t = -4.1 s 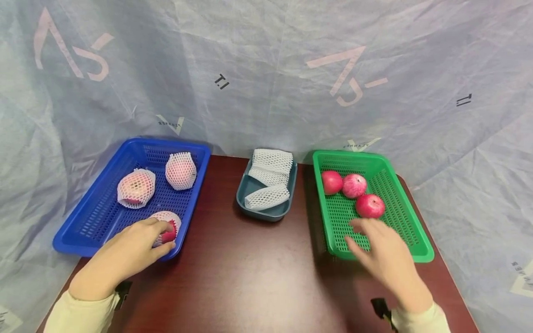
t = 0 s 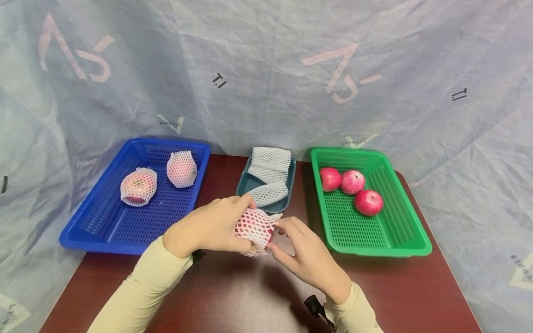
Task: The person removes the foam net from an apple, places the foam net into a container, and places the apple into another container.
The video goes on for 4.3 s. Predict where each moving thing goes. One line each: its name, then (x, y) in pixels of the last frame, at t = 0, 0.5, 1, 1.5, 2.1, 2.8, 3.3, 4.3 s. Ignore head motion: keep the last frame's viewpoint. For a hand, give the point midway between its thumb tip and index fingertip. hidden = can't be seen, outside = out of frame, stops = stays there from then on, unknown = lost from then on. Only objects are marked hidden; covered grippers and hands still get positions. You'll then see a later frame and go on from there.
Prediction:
red apple: (254, 231) (261, 237) (275, 239) (299, 241) (316, 236) (315, 248) (316, 247) (341, 224)
white foam net: (256, 230) (261, 237) (269, 237) (252, 226) (248, 224) (271, 170) (265, 175) (265, 175)
left hand: (254, 229) (258, 236) (246, 232) (230, 227) (227, 222) (258, 162) (254, 170) (201, 236)
right hand: (270, 238) (267, 244) (281, 242) (303, 241) (320, 237) (320, 248) (321, 248) (345, 224)

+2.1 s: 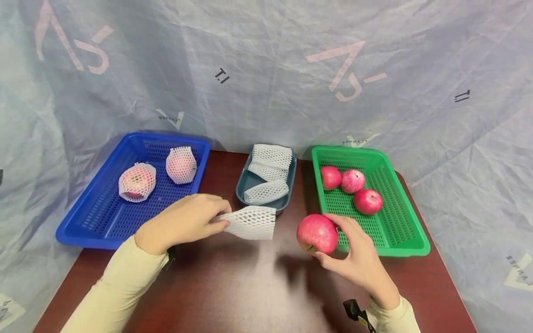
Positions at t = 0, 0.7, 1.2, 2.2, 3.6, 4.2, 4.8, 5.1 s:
red apple: (317, 235) (316, 247) (317, 246) (343, 224) (345, 202) (349, 207) stops
white foam net: (250, 223) (272, 168) (266, 173) stops
left hand: (228, 221) (259, 160) (255, 167) (202, 234) (192, 241) (202, 238) (155, 183) (139, 171)
right hand: (322, 236) (321, 248) (322, 247) (347, 224) (343, 194) (329, 250) (322, 256) (318, 261)

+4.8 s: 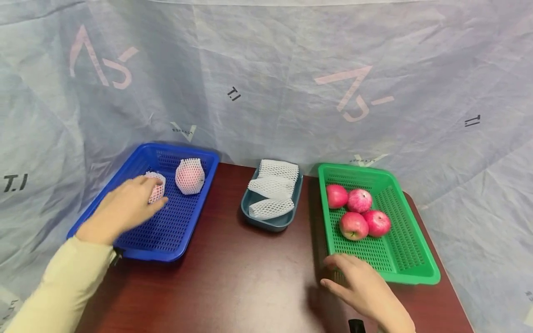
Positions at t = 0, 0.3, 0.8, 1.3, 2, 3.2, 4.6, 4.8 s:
red apple with yellowish top: (151, 189) (148, 190) (150, 190) (152, 191) (193, 219) (255, 256) (280, 258) (283, 260)
white foam net: (155, 186) (152, 188) (155, 187) (157, 188) (199, 218) (259, 255) (273, 257) (274, 258)
left hand: (164, 191) (150, 178) (154, 193) (153, 190) (193, 216) (256, 253) (244, 252) (242, 253)
right hand: (323, 274) (320, 280) (318, 281) (319, 281) (319, 281) (274, 258) (288, 262) (291, 262)

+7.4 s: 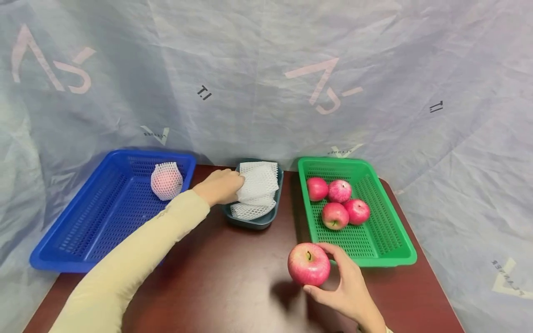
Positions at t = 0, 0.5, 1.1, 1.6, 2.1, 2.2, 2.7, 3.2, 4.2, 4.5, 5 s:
red apple with yellowish top: (309, 265) (308, 268) (331, 225) (323, 201) (325, 208) (321, 211) stops
left hand: (236, 193) (204, 224) (193, 238) (187, 241) (188, 239) (189, 238) (186, 238) (178, 211) (171, 186) (168, 186) (166, 183)
right hand: (311, 268) (311, 270) (334, 226) (329, 201) (333, 203) (334, 204) (329, 216) (310, 253) (304, 274) stops

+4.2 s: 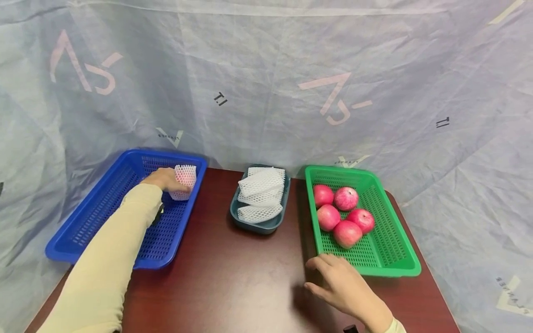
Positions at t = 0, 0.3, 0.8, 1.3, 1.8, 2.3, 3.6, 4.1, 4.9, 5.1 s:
red apple: (180, 182) (178, 181) (178, 182) (183, 182) (203, 243) (227, 252) (251, 259) (258, 252) (289, 238) (295, 245)
white foam net: (183, 179) (182, 178) (181, 179) (187, 180) (209, 242) (234, 252) (257, 260) (256, 254) (246, 254) (245, 246)
left hand: (181, 186) (179, 186) (177, 183) (183, 184) (204, 239) (227, 249) (250, 257) (243, 249) (224, 252) (224, 242)
right hand: (309, 278) (308, 278) (305, 278) (297, 275) (297, 273) (276, 252) (256, 261) (263, 252) (294, 241) (300, 247)

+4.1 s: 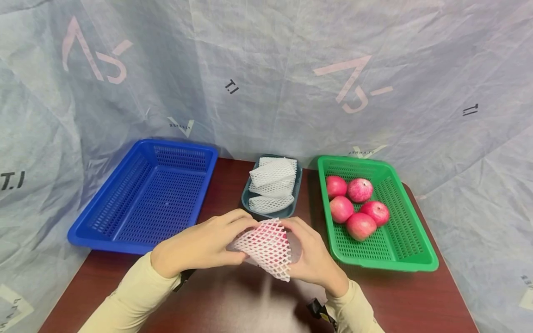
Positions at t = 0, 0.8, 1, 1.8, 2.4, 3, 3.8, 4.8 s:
red apple: (268, 245) (300, 233) (306, 239) (308, 254) (314, 254) (314, 255) (347, 244) (387, 243)
white foam net: (266, 247) (256, 247) (256, 239) (276, 197) (278, 201) (273, 202) stops
left hand: (253, 242) (234, 244) (235, 234) (265, 194) (266, 201) (248, 219) (232, 239) (221, 244)
right hand: (274, 245) (306, 234) (311, 241) (313, 257) (319, 256) (318, 258) (351, 245) (393, 237)

